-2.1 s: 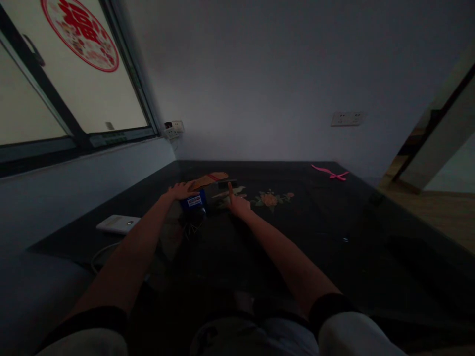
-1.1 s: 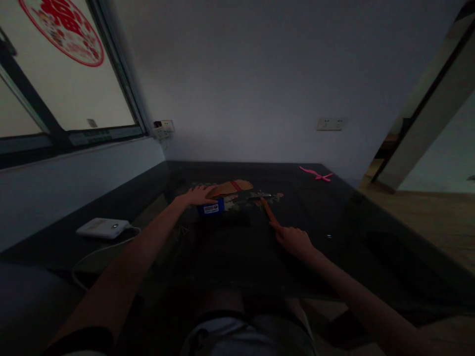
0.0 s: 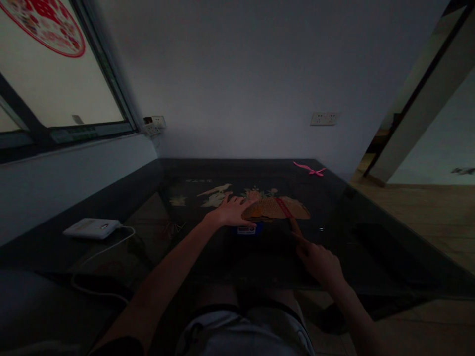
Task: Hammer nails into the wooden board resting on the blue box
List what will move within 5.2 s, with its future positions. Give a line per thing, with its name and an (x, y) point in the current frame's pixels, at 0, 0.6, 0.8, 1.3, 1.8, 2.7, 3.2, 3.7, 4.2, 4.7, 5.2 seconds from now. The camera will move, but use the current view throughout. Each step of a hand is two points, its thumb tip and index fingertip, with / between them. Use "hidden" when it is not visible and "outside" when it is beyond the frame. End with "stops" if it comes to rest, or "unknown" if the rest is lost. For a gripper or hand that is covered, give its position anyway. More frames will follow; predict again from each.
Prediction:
bunch of small nails: (177, 228) hidden hidden hidden hidden (256, 258) (252, 254) stops
left hand: (256, 227)/(256, 200) (243, 208)/(244, 186) (198, 211)/(200, 200) (188, 233)/(197, 222) (217, 263)/(236, 250) (255, 260)/(274, 254) (237, 256)/(248, 249) (247, 269)/(258, 256) (234, 251)/(241, 243) (236, 249)/(243, 243) (237, 248)/(242, 244)

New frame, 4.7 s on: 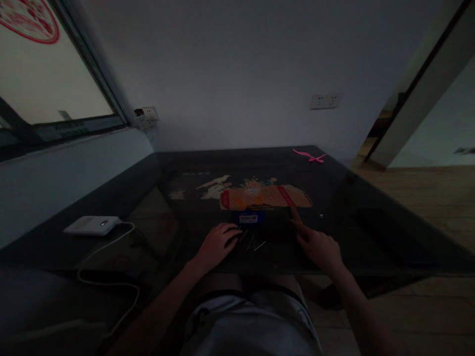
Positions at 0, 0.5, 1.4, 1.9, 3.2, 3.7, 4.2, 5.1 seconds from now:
wooden-handled hammer: (295, 215) (295, 215) (296, 215) (295, 214) (310, 203) (318, 205) (327, 170) (264, 182)
small steel nail: hidden (239, 236) (235, 225) (240, 229) (235, 186) stops
left hand: (236, 239)/(243, 233) (238, 238)/(242, 234) (236, 229)/(238, 229) (240, 231)/(242, 229) (235, 186)/(235, 185) (235, 188)/(235, 187) stops
right hand: (299, 234)/(295, 222) (299, 235)/(294, 222) (299, 235)/(294, 222) (299, 234)/(294, 222) (319, 226)/(312, 206) (323, 216)/(318, 212) (331, 201)/(325, 198) (274, 210)/(266, 198)

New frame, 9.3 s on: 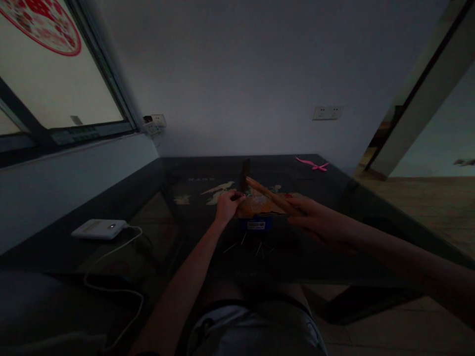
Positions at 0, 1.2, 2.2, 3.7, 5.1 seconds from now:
wooden-handled hammer: (273, 198) (273, 200) (274, 198) (310, 231) (271, 198)
right hand: (288, 222)/(276, 209) (288, 225)/(276, 211) (289, 224)/(278, 212) (319, 264)/(306, 243) (282, 217)/(271, 207)

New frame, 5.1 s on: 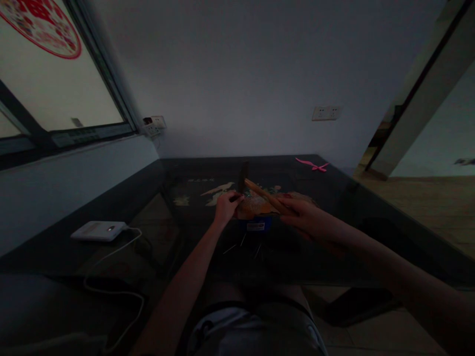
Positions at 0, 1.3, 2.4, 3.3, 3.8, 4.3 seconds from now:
wooden-handled hammer: (270, 199) (271, 204) (291, 200) (326, 223) (321, 227) (316, 224)
small steel nail: (229, 249) (229, 249) (229, 249) (228, 249) (219, 240) (224, 225)
left hand: (243, 198)/(243, 198) (243, 199)/(243, 199) (242, 198)/(244, 193) (228, 250)/(227, 251) (220, 241)/(220, 243) (220, 221)/(221, 217)
right hand: (281, 219)/(270, 208) (284, 223)/(271, 212) (300, 227)/(291, 207) (342, 259)/(332, 234) (333, 257)/(325, 236) unknown

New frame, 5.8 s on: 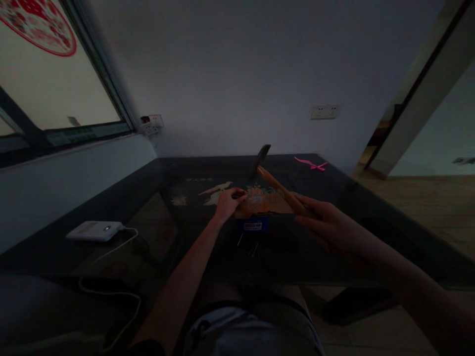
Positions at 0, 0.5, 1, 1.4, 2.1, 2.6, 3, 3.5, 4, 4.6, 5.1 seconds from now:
wooden-handled hammer: (284, 193) (273, 194) (273, 199) (273, 201) (275, 196) (274, 203) (274, 203) (275, 200) (276, 198) (273, 203) (275, 202)
right hand: (295, 221)/(284, 200) (286, 218)/(272, 204) (286, 220)/(274, 207) (286, 222)/(274, 210) (287, 221)/(275, 203) (286, 226)/(275, 210) (287, 227)/(276, 212) (286, 227)/(276, 209) (287, 224)/(276, 207) (286, 227)/(274, 213) (287, 227)/(276, 215)

